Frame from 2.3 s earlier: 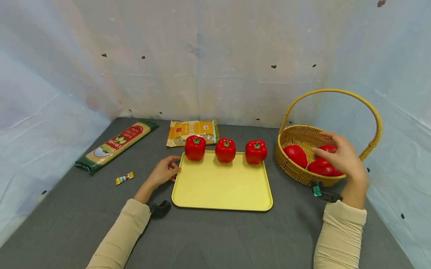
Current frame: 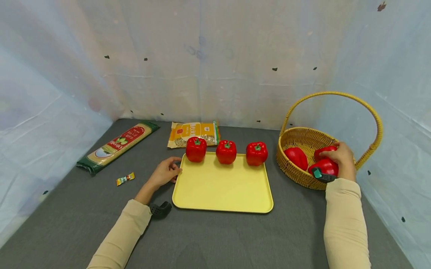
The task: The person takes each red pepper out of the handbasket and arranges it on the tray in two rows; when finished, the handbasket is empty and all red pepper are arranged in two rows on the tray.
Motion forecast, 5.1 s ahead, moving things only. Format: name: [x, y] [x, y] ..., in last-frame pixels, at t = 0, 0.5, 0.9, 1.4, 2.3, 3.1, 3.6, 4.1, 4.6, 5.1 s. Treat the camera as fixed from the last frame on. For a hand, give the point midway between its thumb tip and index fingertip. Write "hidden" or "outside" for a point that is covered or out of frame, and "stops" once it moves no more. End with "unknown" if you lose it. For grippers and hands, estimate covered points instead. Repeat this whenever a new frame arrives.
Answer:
red bell pepper: [327, 154] [331, 143] [322, 136] [294, 134] [223, 145] [199, 162] [195, 164] [192, 167] stops
right hand: [329, 148] [335, 135] [326, 128] [297, 131] [225, 144] [202, 159] [197, 163] [193, 166] stops

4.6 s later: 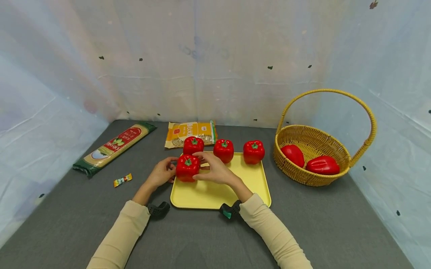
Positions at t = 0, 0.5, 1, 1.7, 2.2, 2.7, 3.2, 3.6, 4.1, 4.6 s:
right hand: [190, 166] [191, 165] [196, 163] [226, 155] [267, 137] [287, 133] [290, 139] [290, 147] [292, 148] [295, 148]

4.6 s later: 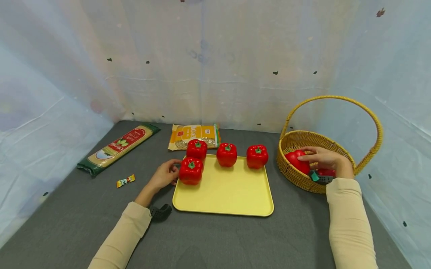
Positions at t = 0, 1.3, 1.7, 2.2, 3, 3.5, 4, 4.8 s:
red bell pepper: [298, 161] [280, 149] [258, 155] [245, 161] [230, 170] [227, 171] stops
right hand: [299, 154] [279, 147] [259, 154] [243, 160] [229, 170] [226, 171] [226, 172] [243, 164]

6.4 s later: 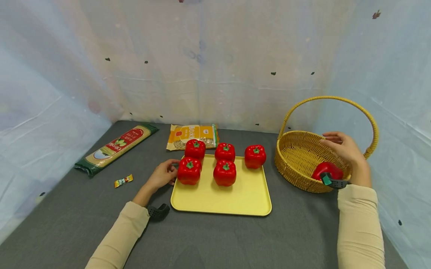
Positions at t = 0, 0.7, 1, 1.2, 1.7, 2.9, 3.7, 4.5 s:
red bell pepper: [327, 173] [327, 173] [327, 173] [327, 173] [324, 174] [312, 155] [297, 148] [278, 158]
right hand: [321, 138] [320, 151] [318, 155] [316, 157] [311, 165] [311, 151] [293, 143] [273, 155]

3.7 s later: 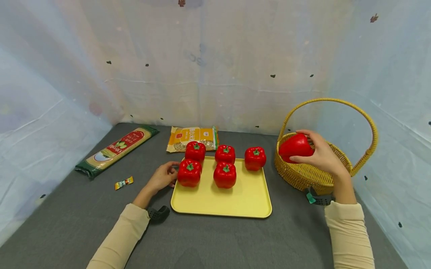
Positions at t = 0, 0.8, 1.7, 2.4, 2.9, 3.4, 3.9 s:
red bell pepper: [296, 149] [278, 159] [263, 172] [259, 174] [257, 175] stops
right hand: [293, 145] [272, 157] [257, 171] [255, 174] [254, 176] stops

